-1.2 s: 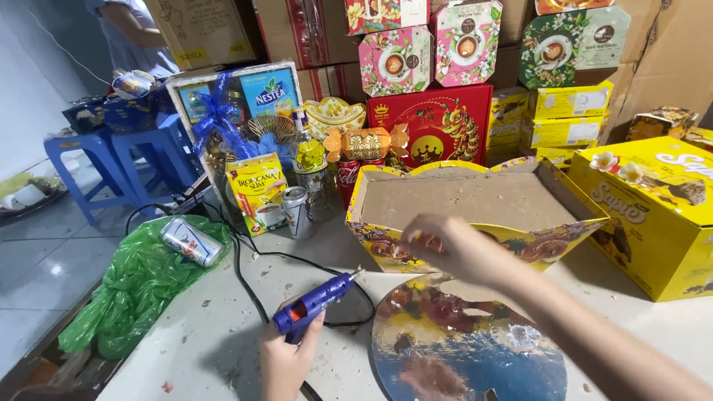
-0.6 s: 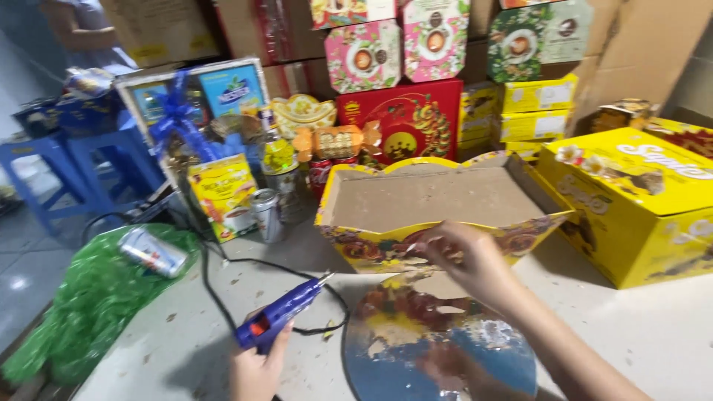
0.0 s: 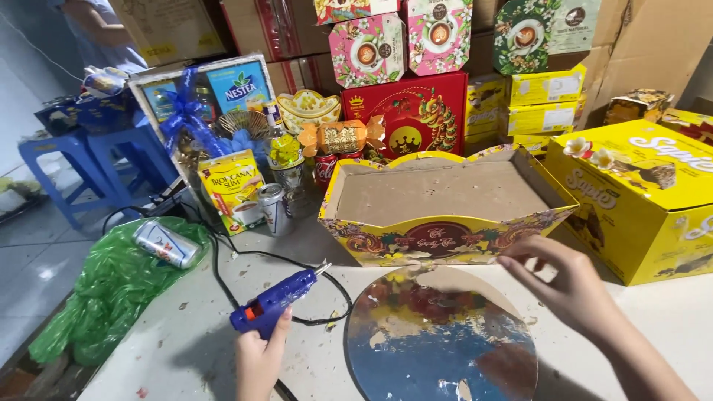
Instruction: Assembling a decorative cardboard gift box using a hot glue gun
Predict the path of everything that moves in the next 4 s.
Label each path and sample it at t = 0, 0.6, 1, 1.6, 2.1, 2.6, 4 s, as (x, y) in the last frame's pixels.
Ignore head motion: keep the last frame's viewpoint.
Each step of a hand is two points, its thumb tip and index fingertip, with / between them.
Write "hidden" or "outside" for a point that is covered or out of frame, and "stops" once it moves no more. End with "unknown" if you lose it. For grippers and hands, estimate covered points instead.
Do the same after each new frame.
blue hot glue gun: (275, 301) (347, 210) (362, 233) (378, 243) (377, 243) (377, 241) (370, 239)
left hand: (289, 314)/(284, 324) (361, 228)/(344, 212) (373, 242)/(359, 229) (385, 250)/(371, 233) (382, 246)/(369, 233) (380, 245)/(369, 232) (373, 243)/(363, 233)
right hand: (503, 266)/(496, 262) (453, 202)/(452, 197) (450, 215)/(446, 210) (436, 234)/(436, 226) stops

